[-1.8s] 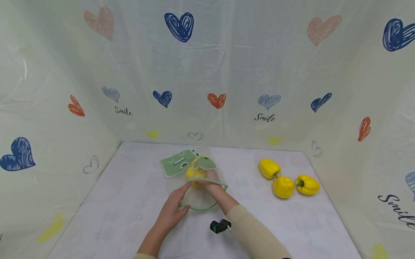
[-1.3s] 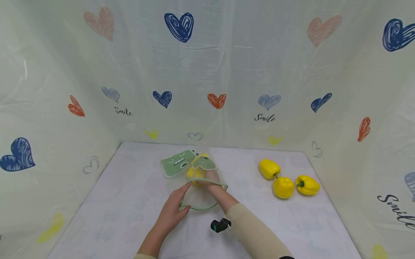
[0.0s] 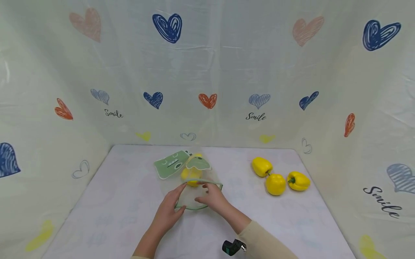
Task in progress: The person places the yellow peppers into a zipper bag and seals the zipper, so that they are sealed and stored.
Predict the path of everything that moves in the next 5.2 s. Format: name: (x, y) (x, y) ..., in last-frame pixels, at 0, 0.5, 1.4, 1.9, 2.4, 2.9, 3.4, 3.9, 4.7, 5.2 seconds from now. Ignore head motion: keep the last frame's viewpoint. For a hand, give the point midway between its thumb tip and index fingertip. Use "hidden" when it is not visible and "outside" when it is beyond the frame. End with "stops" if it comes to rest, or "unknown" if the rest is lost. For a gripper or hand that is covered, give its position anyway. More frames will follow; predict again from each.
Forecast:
right hand: (193, 193) (201, 199) (232, 192) (248, 193) (260, 195) (271, 191) (279, 186) (280, 183) (278, 182) (276, 184)

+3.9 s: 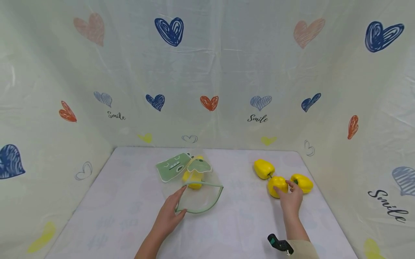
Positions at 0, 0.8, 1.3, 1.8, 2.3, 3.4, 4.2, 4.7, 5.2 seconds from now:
yellow bell pepper: (278, 187) (278, 187) (275, 188) (265, 189) (252, 192) (232, 200) (211, 203) (204, 202) (202, 200)
right hand: (282, 186) (281, 185) (279, 186) (268, 188) (255, 190) (233, 199) (213, 204) (204, 204) (200, 201)

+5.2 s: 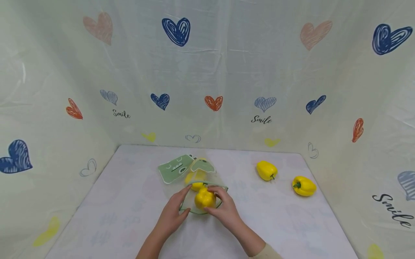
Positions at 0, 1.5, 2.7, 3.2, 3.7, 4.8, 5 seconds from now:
yellow bell pepper: (205, 199) (200, 189) (194, 180) (193, 177) hidden (192, 177) (193, 178)
left hand: (188, 200) (188, 200) (184, 199) (182, 199) (178, 199) stops
right hand: (202, 201) (197, 190) (191, 177) (191, 172) unknown

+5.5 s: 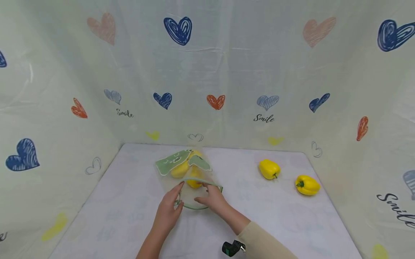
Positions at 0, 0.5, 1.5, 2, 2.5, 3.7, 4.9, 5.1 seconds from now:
right hand: (193, 191) (197, 197) (220, 201) (241, 194) (258, 189) (271, 173) stops

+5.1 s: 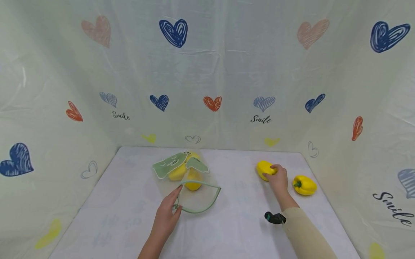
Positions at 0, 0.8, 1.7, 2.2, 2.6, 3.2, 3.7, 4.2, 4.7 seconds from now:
yellow bell pepper: (266, 170) (250, 177) (238, 193) (231, 202) (222, 208) (207, 209) (199, 205) (194, 200) (188, 195)
right hand: (267, 172) (253, 179) (241, 194) (234, 202) (226, 208) (211, 208) (202, 201) (196, 196) (189, 194)

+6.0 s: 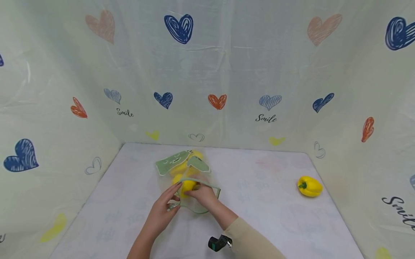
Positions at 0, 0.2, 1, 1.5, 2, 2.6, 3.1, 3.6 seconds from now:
yellow bell pepper: (185, 185) (185, 183) (185, 176) stops
right hand: (184, 186) (185, 183) (185, 176) (186, 176) (185, 178) (187, 187) (194, 194) (202, 201)

